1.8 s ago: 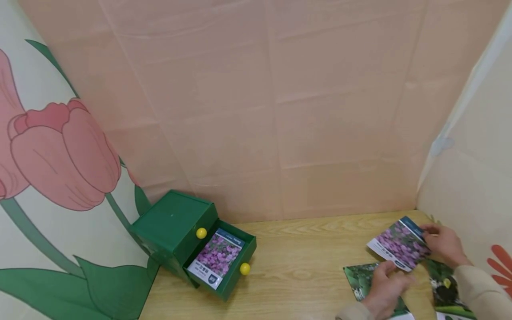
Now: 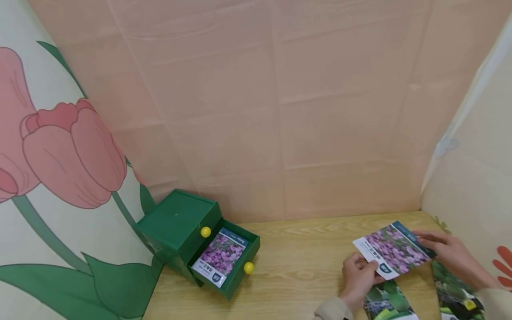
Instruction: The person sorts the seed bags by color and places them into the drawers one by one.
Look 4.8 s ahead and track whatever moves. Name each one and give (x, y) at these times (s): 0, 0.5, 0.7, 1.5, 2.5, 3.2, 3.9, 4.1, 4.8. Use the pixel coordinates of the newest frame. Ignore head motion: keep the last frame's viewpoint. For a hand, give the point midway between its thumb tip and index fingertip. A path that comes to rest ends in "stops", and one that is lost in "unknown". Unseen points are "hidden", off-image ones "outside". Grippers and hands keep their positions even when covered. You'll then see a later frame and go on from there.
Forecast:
purple flower seed packet: (393, 250) (392, 254) (389, 256) (377, 259) (356, 260) (330, 255) (307, 255) (300, 253) (281, 255)
left hand: (387, 264) (381, 269) (379, 271) (367, 276) (344, 279) (319, 277) (295, 278) (288, 277) (273, 281)
right hand: (426, 234) (425, 237) (422, 238) (407, 240) (390, 240) (368, 237) (346, 237) (339, 237) (320, 236)

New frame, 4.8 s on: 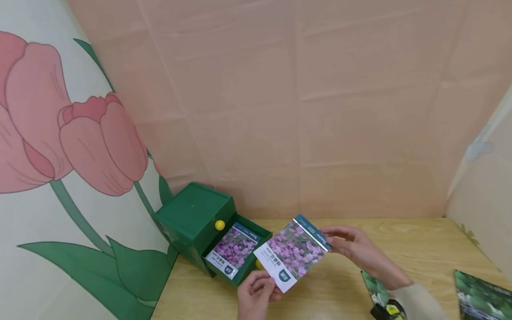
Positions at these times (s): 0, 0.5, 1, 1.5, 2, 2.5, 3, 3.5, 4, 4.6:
purple flower seed packet: (292, 252) (278, 247) (265, 247) (255, 246) (246, 243) (239, 242) (236, 241) (233, 240) (230, 239) (228, 238)
left hand: (284, 278) (269, 274) (259, 273) (249, 272) (242, 268) (236, 265) (231, 264) (227, 262) (224, 262) (219, 258)
right hand: (333, 236) (318, 232) (304, 230) (292, 228) (282, 225) (274, 224) (271, 223) (266, 222) (264, 221) (261, 221)

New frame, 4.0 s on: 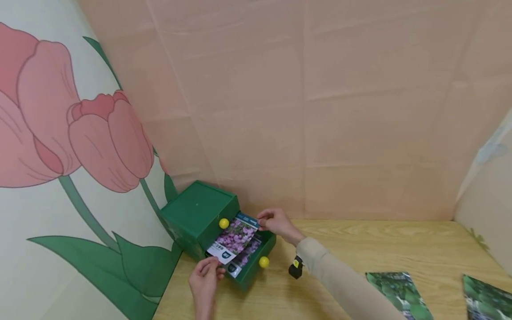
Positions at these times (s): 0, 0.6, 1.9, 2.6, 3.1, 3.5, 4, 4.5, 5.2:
left hand: (227, 260) (223, 256) (221, 253) (218, 255) (214, 252) (209, 247) (203, 239) (205, 235) (206, 235)
right hand: (268, 221) (264, 220) (261, 221) (261, 220) (265, 222) (270, 227) (276, 238) (278, 249) (273, 260)

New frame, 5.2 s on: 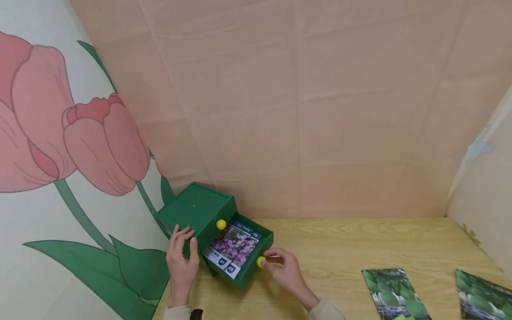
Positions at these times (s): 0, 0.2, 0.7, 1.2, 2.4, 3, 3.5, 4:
right hand: (271, 260) (270, 262) (268, 261) (266, 259) (263, 255) (261, 253) stops

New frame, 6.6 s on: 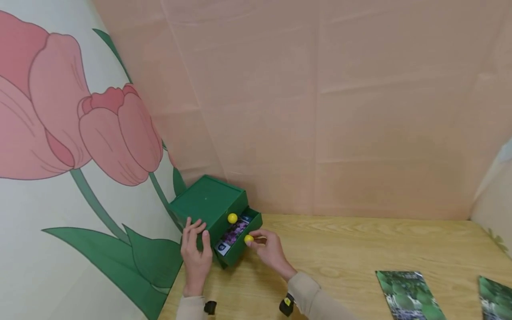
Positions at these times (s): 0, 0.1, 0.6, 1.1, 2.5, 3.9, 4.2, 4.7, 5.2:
right hand: (257, 239) (256, 239) (255, 239) (254, 237) (248, 234) (247, 233) (249, 235) (248, 243) (248, 244)

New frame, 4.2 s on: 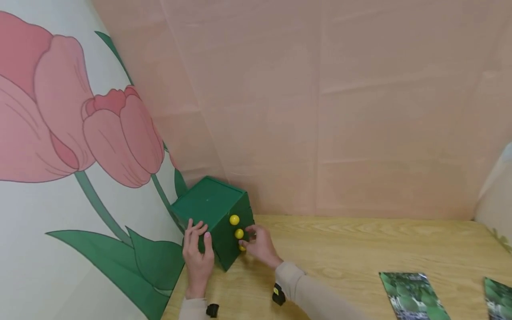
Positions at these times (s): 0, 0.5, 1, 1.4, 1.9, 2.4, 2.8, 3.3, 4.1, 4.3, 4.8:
green drawer with yellow knob: (238, 248) (239, 247) (239, 246) (240, 246) (242, 247) (242, 249) (244, 250) (245, 250) (248, 251) stops
right hand: (251, 237) (251, 245) (251, 246) (252, 246) (254, 248) (257, 250) (261, 252) (263, 253) (269, 257) (271, 258) (274, 261)

